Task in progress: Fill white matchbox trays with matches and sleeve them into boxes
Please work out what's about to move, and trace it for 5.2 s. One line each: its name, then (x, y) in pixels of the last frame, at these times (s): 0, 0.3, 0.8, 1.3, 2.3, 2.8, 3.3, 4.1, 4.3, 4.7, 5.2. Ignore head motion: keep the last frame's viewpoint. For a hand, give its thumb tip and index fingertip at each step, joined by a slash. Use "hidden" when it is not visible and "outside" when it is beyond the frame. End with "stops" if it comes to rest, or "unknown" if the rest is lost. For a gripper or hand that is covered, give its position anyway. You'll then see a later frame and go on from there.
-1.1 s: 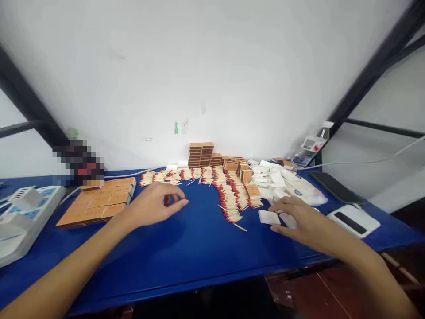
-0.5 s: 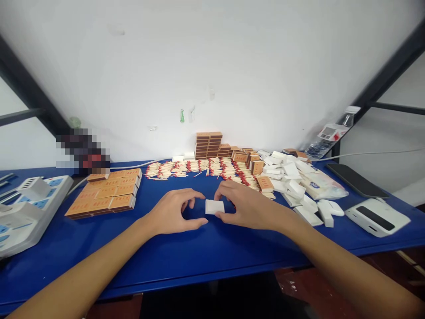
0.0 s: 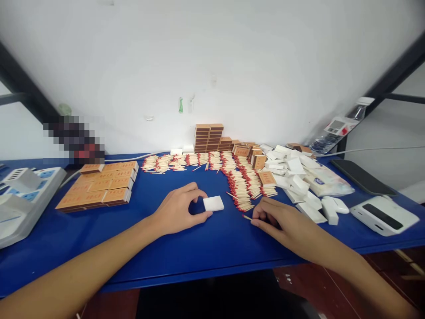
white matchbox tray: (213, 204) (209, 196) (203, 193) (206, 198) (196, 182) (208, 197) (206, 200) (207, 203) stops
red-tipped match: (248, 218) (216, 195) (224, 183) (228, 195) (224, 174) (211, 190) (208, 201) hidden hidden hidden hidden
left hand: (210, 214)/(208, 203) (204, 206)/(205, 193) (199, 200)/(199, 191) (201, 206)/(202, 196) (194, 190)/(191, 181) (203, 205)/(204, 194) (204, 208)/(205, 197) (203, 211)/(203, 200) stops
right hand: (254, 220)/(260, 225) (223, 193)/(228, 197) (228, 182)/(233, 186) (230, 194)/(237, 198) (227, 175)/(231, 179) (214, 189)/(216, 193) (213, 201)/(213, 204) (254, 215)/(252, 214) (253, 215)/(254, 214) (256, 215)/(256, 216) (253, 214)/(252, 215)

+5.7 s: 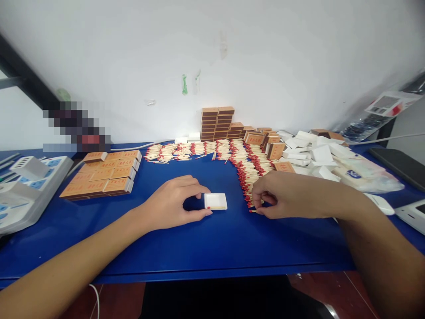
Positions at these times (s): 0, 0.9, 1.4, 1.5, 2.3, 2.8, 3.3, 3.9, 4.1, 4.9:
red-tipped match: (255, 211) (219, 204) (215, 205) (215, 205) (214, 204) (214, 204) (214, 205) (218, 205) (219, 207) hidden
red-tipped match: hidden hidden hidden hidden (252, 201) (252, 200) (252, 199) (234, 195) (225, 196) (220, 203)
right hand: (263, 210)/(267, 213) (224, 202)/(227, 208) (255, 200)/(256, 202) (264, 204)/(261, 206) (260, 201)/(259, 204) (253, 198)/(260, 199) (258, 199)/(263, 201) (236, 197)/(244, 199) (228, 199)/(231, 201) (223, 204)/(225, 207)

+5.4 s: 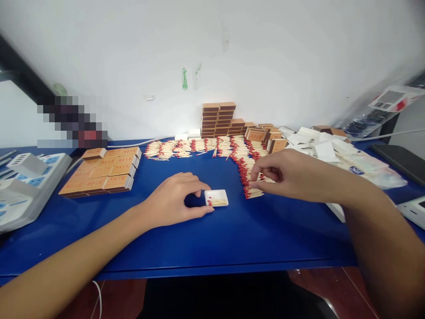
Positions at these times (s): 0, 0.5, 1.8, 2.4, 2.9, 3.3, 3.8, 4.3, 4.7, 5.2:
red-tipped match: hidden hidden hidden (253, 193) (229, 193) (221, 200) hidden hidden hidden hidden
red-tipped match: hidden hidden hidden hidden hidden hidden (253, 199) (237, 193) (221, 199) hidden
right hand: (253, 185)/(256, 187) (261, 201)/(264, 203) (260, 189)/(265, 191) (256, 194)/(263, 195) (234, 196)/(239, 197) (236, 186)/(240, 189) (256, 198)/(264, 199) (241, 195)/(247, 197) (230, 186)/(234, 190) (257, 199)/(260, 201)

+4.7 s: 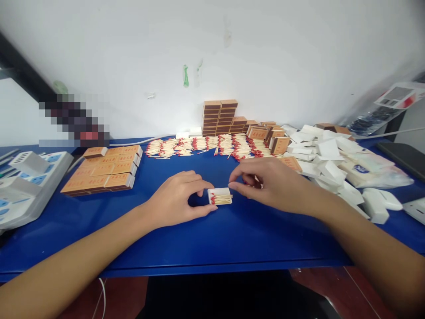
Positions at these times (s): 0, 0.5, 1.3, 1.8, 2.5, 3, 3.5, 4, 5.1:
red-tipped match: hidden (253, 198) (229, 193) hidden hidden hidden hidden hidden hidden
red-tipped match: hidden hidden hidden (254, 192) (251, 192) (227, 191) hidden hidden hidden
right hand: (232, 185)/(236, 189) (259, 197)/(262, 200) (235, 193)/(239, 197) (254, 176)/(263, 181) (257, 192)/(258, 194) (233, 190)/(234, 195) (259, 192)/(261, 193) (261, 191)/(262, 192) (264, 192)/(265, 196)

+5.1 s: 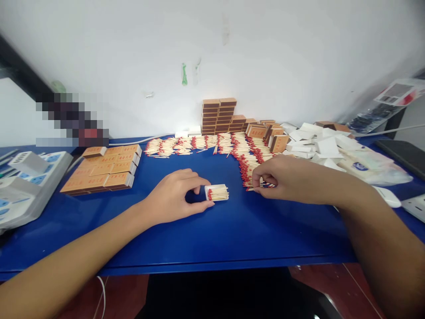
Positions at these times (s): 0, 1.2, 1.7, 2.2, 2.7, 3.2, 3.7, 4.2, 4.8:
red-tipped match: (252, 190) (253, 192) (253, 192) (252, 192) (252, 193) (250, 186) (237, 186) (237, 187) (233, 186)
right hand: (263, 191)/(264, 194) (257, 191)/(264, 195) (258, 190)/(263, 195) (258, 190)/(261, 195) (261, 190)/(263, 195) (256, 188)/(260, 190) (253, 185)/(261, 188) (240, 185)/(247, 191) (238, 187)/(242, 192)

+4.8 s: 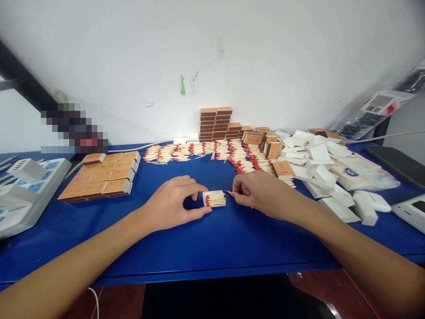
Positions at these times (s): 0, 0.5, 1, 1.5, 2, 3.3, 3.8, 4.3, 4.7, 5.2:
red-tipped match: (230, 192) (213, 196) (216, 197) hidden hidden hidden hidden hidden hidden hidden
red-tipped match: hidden hidden hidden hidden hidden (251, 199) (251, 198) (219, 201) (219, 200) hidden
right hand: (234, 193)/(238, 198) (218, 198)/(220, 200) (224, 197)/(228, 200) (222, 198)/(225, 202) (221, 197)/(221, 200) (261, 200)/(265, 203) (262, 200)/(264, 202) (229, 206)/(228, 208) (225, 201)/(228, 205) (222, 201)/(227, 204)

